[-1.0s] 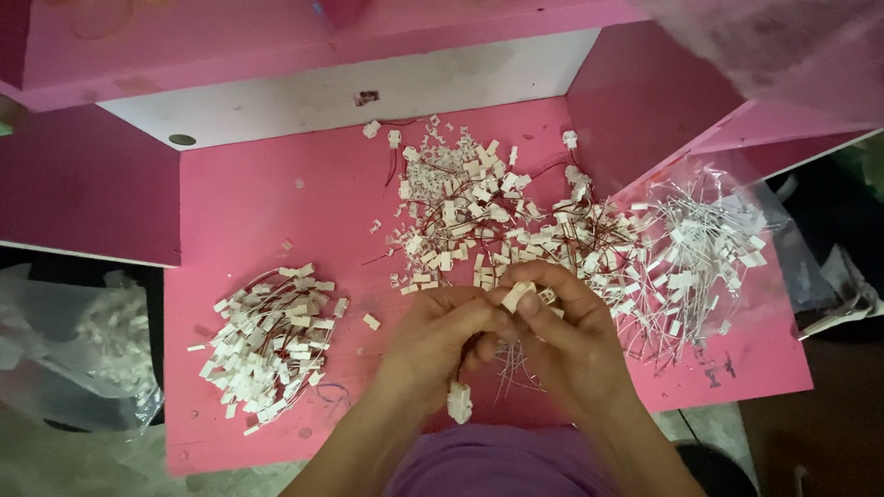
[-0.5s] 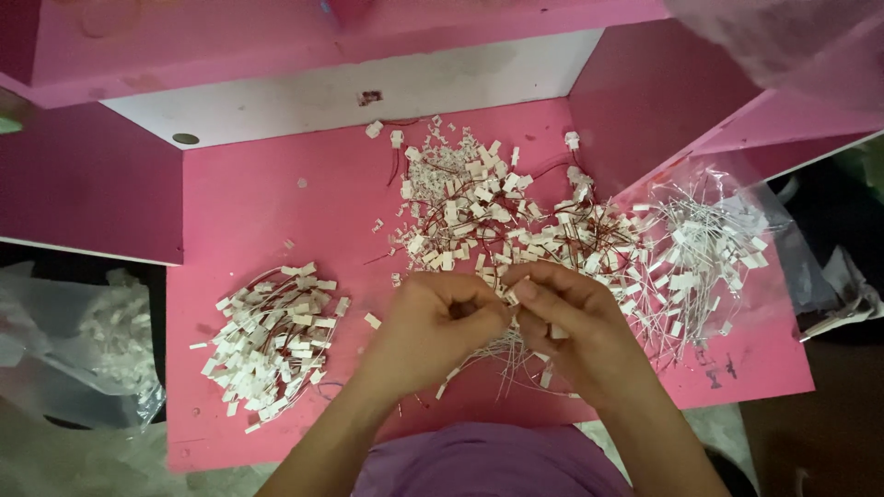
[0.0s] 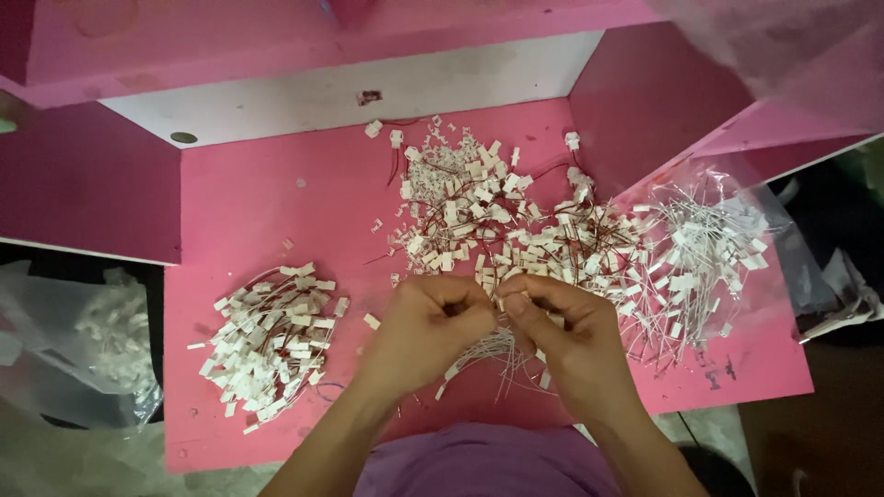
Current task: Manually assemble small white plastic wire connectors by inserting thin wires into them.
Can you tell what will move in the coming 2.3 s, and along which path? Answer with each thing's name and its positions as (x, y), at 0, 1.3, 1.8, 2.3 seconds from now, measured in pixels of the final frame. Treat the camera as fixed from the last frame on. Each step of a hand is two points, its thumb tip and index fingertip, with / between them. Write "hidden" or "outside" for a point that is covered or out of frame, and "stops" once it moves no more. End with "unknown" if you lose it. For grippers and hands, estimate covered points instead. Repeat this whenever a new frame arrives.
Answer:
small white plastic connector: (501, 301) (527, 301) (475, 314) (510, 311)
left hand: (486, 314)/(487, 328) (396, 280)/(391, 275) (415, 267)/(420, 268) (386, 298)/(384, 295)
right hand: (512, 301)/(498, 294) (537, 292)/(527, 291) (481, 299)/(468, 304) (511, 295)/(502, 309)

